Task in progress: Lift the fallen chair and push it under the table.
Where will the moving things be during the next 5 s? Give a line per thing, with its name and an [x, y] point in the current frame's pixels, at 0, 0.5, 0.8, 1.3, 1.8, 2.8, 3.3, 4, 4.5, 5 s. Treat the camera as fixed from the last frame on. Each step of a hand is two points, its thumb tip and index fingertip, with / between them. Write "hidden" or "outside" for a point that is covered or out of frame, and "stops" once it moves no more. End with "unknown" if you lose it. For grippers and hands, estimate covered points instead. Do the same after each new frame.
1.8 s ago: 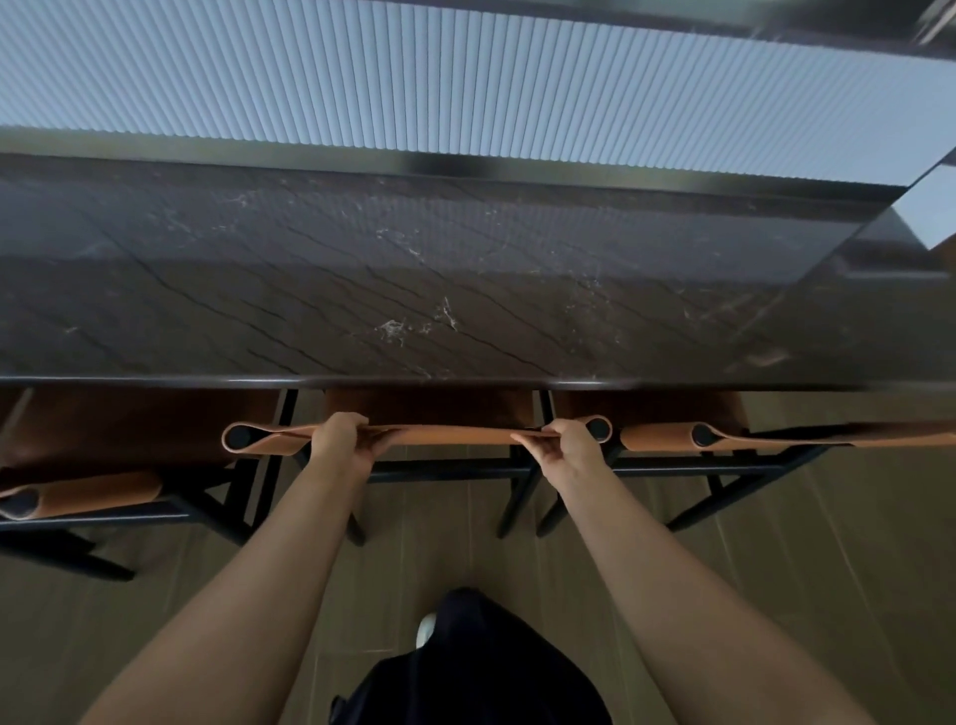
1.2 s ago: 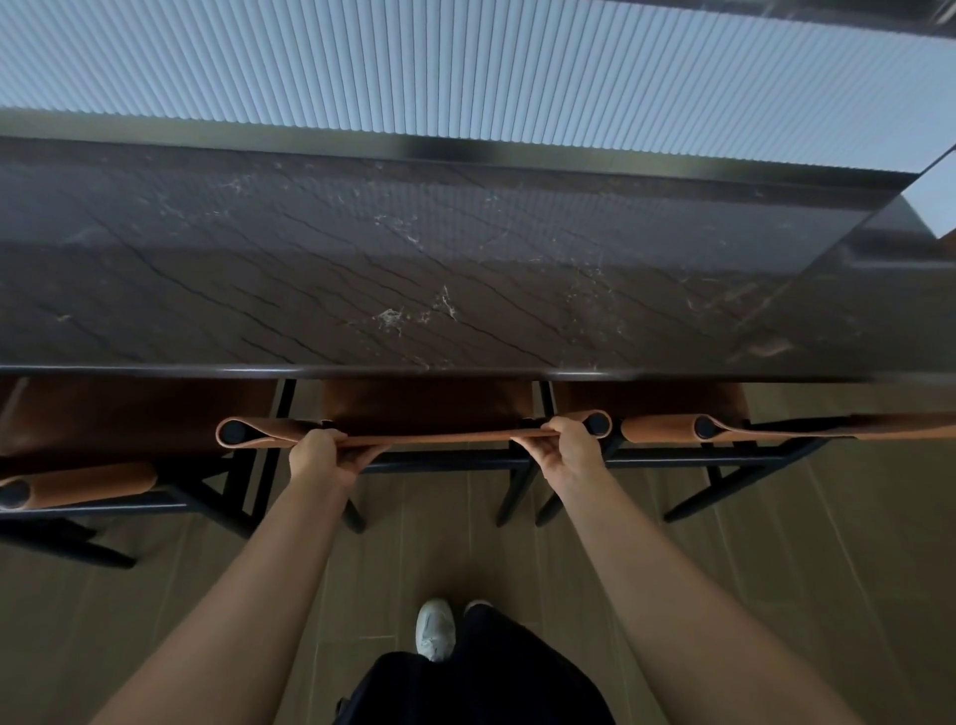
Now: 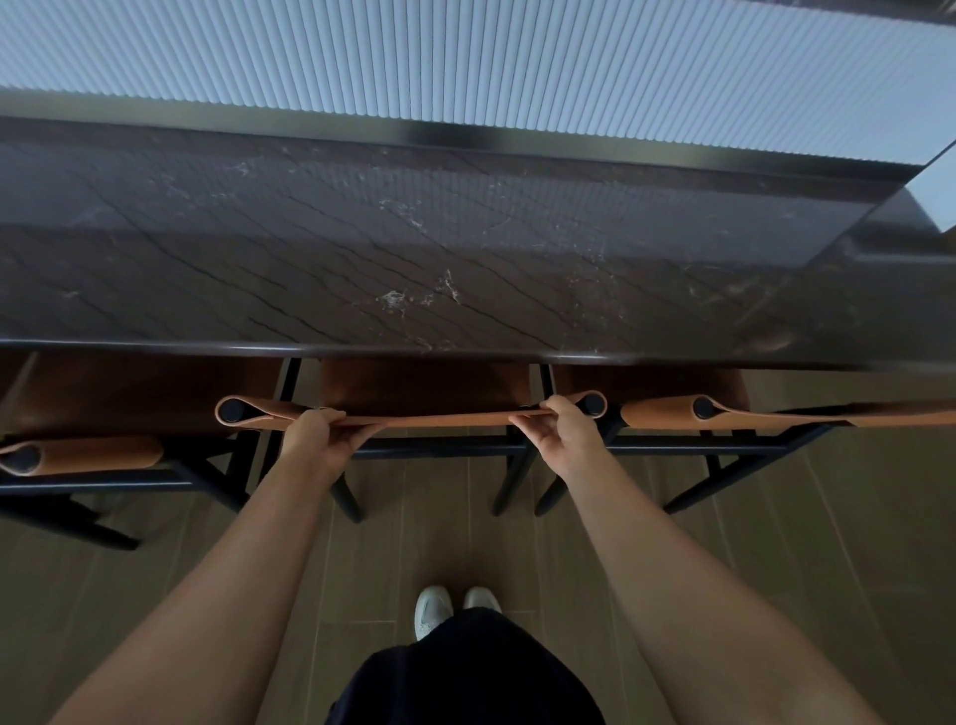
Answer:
tan leather chair with black frame: [97, 453] [97, 453] [97, 453] [97, 453] [97, 453] [97, 453] [97, 453] [97, 453] [65, 445] [57, 449]
left hand: [348, 419]/[342, 407] [337, 395]/[333, 387] [337, 383]/[338, 385] [337, 430]/[341, 421] [269, 593]/[283, 547] outside outside outside outside outside
right hand: [538, 403]/[538, 399] [527, 398]/[529, 393] [533, 388]/[527, 396] [559, 423]/[539, 425] [572, 536]/[551, 507] outside outside outside outside/[16, 448] outside/[4, 452]

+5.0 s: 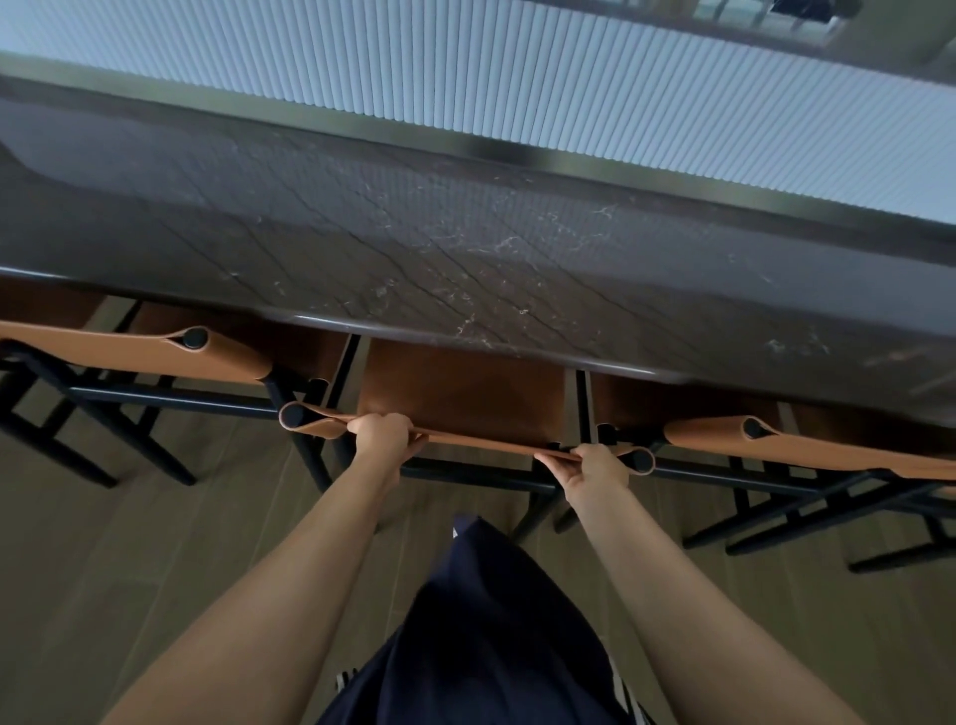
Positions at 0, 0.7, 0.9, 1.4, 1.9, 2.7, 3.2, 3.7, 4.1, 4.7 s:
tan leather chair with black frame: [466, 438] [493, 420] [499, 403] [498, 401] [491, 403] [476, 398] stops
left hand: [402, 427]/[366, 423] [438, 402]/[424, 392] [444, 384]/[445, 375] [446, 375]/[438, 366] [416, 382]/[404, 371] [397, 368]/[392, 360] [411, 357]/[405, 354] [412, 387]/[390, 363] [339, 484]/[318, 450] outside
right hand: [567, 450]/[575, 444] [596, 426]/[603, 421] [596, 404]/[600, 397] [595, 398]/[602, 394] [594, 399]/[600, 394] [573, 392]/[581, 389] [585, 381]/[577, 384] [593, 401]/[582, 398] [558, 423]/[541, 413] [224, 456]/[211, 444]

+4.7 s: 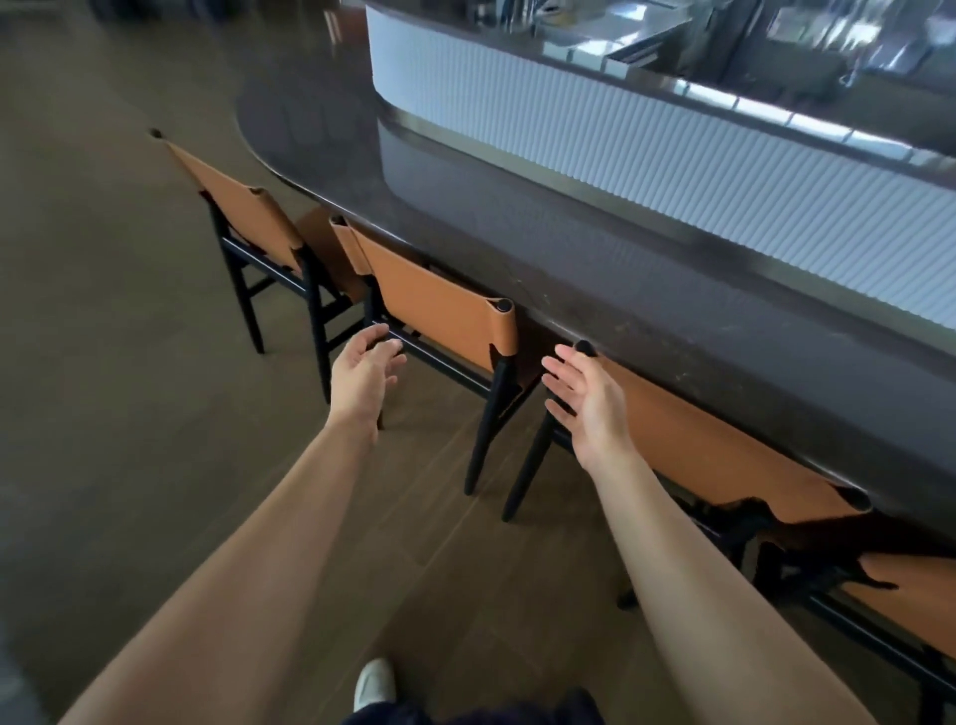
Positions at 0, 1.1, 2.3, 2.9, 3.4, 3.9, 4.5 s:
left hand: [394, 341]/[388, 325] [371, 226]/[373, 253] [388, 243]/[390, 249] [387, 229]/[386, 241] [368, 223]/[373, 232] [294, 208]/[311, 211] [147, 171]/[173, 178]
right hand: [569, 354]/[555, 348] [460, 271]/[442, 278] [458, 281]/[470, 292] [459, 268]/[460, 277] [432, 261]/[437, 265] [392, 238]/[387, 238] [290, 203]/[282, 209]

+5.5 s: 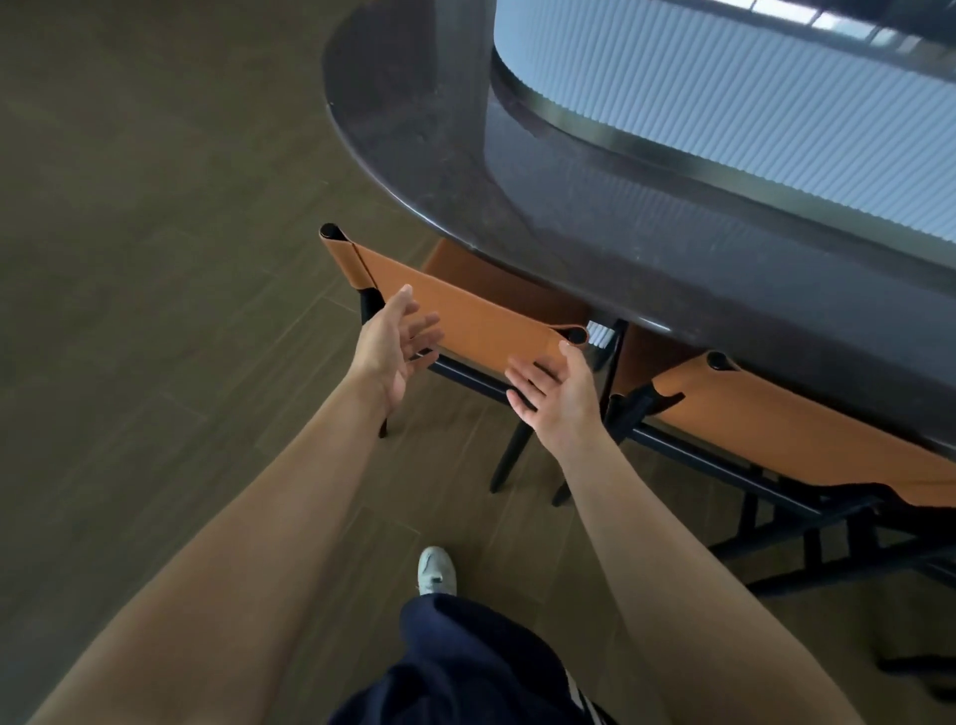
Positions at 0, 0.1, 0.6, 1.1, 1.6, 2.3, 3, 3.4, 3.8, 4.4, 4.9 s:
tan leather chair with black frame: [475, 326] [475, 326] [475, 326] [460, 332] [499, 330] [494, 322] [487, 311] [487, 300] stops
left hand: [409, 291]/[425, 308] [412, 276]/[426, 297] [397, 241]/[393, 266] [397, 264]/[404, 267] [443, 271]/[445, 259] [439, 269]/[435, 262] [436, 257]/[434, 247] [438, 235]/[436, 234] [417, 224]/[421, 220] [307, 218]/[318, 198] [58, 142]/[65, 119]
right hand: [556, 343]/[530, 355] [545, 328]/[521, 345] [508, 292]/[499, 314] [501, 307]/[512, 308] [546, 315]/[560, 312] [547, 304]/[564, 304] [537, 295]/[549, 297] [534, 277]/[543, 285] [540, 275]/[539, 280] [454, 240]/[449, 233] [229, 155]/[210, 152]

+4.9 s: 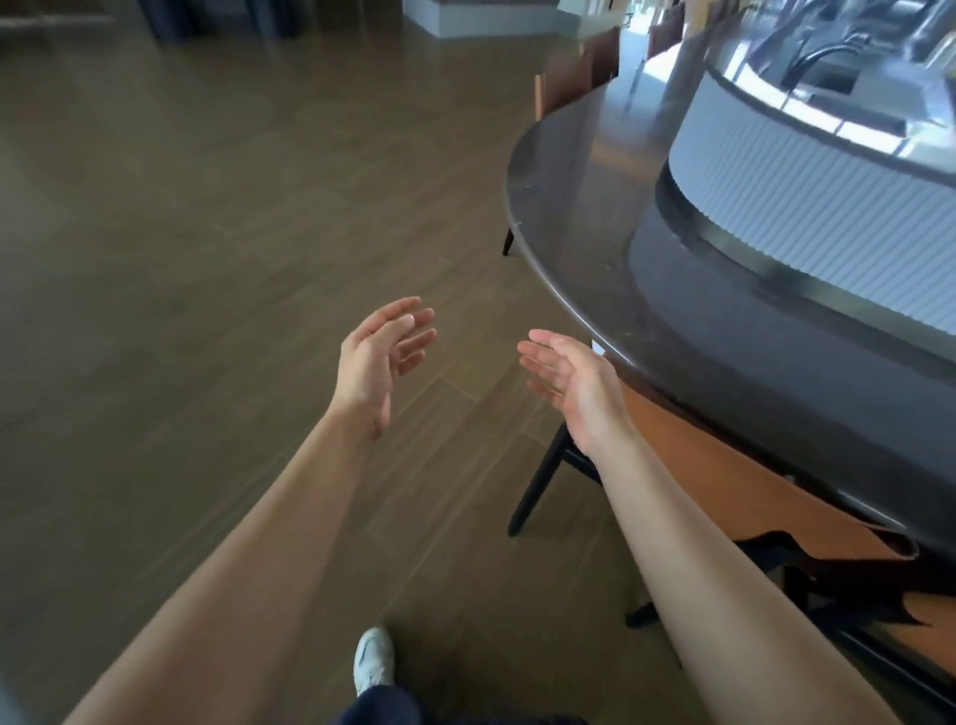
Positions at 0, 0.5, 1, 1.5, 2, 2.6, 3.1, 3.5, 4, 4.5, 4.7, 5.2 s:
left hand: [409, 322]/[421, 303] [293, 206]/[301, 188] [299, 108]/[305, 97] [319, 66]/[325, 63] [360, 21]/[366, 21] outside [475, 0]/[480, 2] outside/[514, 5] [549, 14]/[552, 22] [571, 37]/[572, 45] [574, 44]/[576, 54] [579, 57]/[580, 70]
right hand: [551, 342]/[529, 335] [418, 226]/[403, 224] [399, 128]/[387, 127] [396, 93]/[386, 94] [403, 40]/[396, 40] [467, 11]/[463, 14] [501, 18]/[499, 19] [524, 23]/[524, 28] [553, 41]/[549, 54] [561, 60]/[557, 64] [563, 63]/[561, 73] [558, 73]/[561, 83]

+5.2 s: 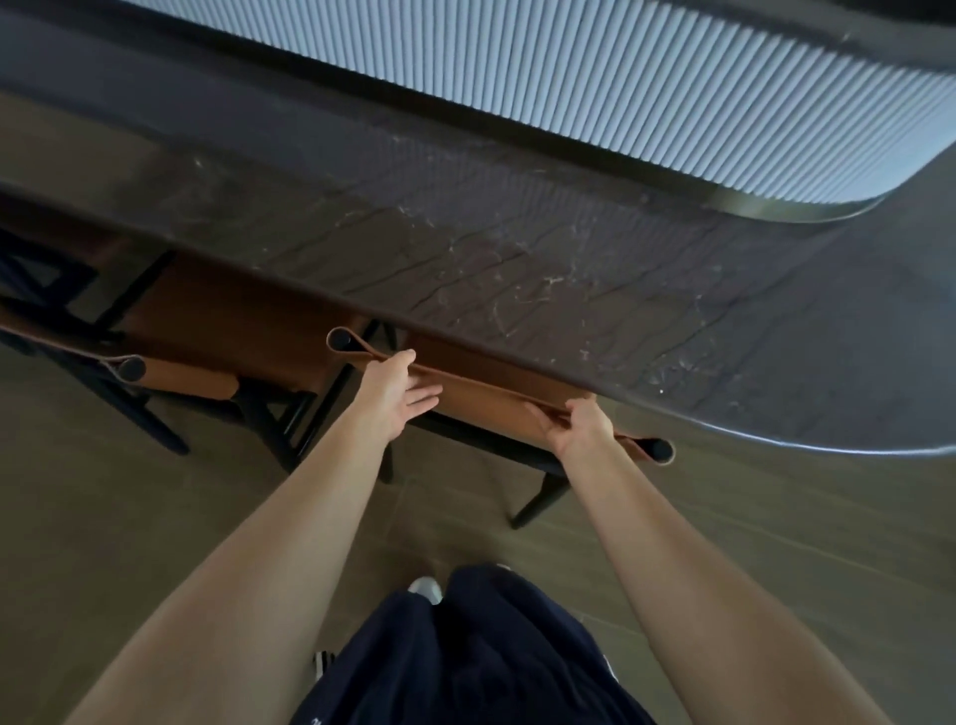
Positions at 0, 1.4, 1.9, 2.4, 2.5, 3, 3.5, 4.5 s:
tan leather chair with black frame: [481, 401] [495, 416] [489, 421] [459, 394] [458, 394] [468, 405] [479, 412] [468, 614]
left hand: [414, 356]/[407, 358] [424, 383]/[411, 371] [416, 393]/[404, 375] [387, 353]/[370, 336] [385, 353]/[372, 338] [400, 364]/[393, 357] [429, 379]/[403, 369] [323, 660]/[338, 597]
right hand: [561, 404]/[564, 396] [573, 425]/[574, 414] [564, 432]/[573, 420] [529, 397]/[535, 391] [529, 398]/[534, 391] [543, 403]/[550, 399] [554, 410]/[550, 405] [583, 681]/[588, 614]

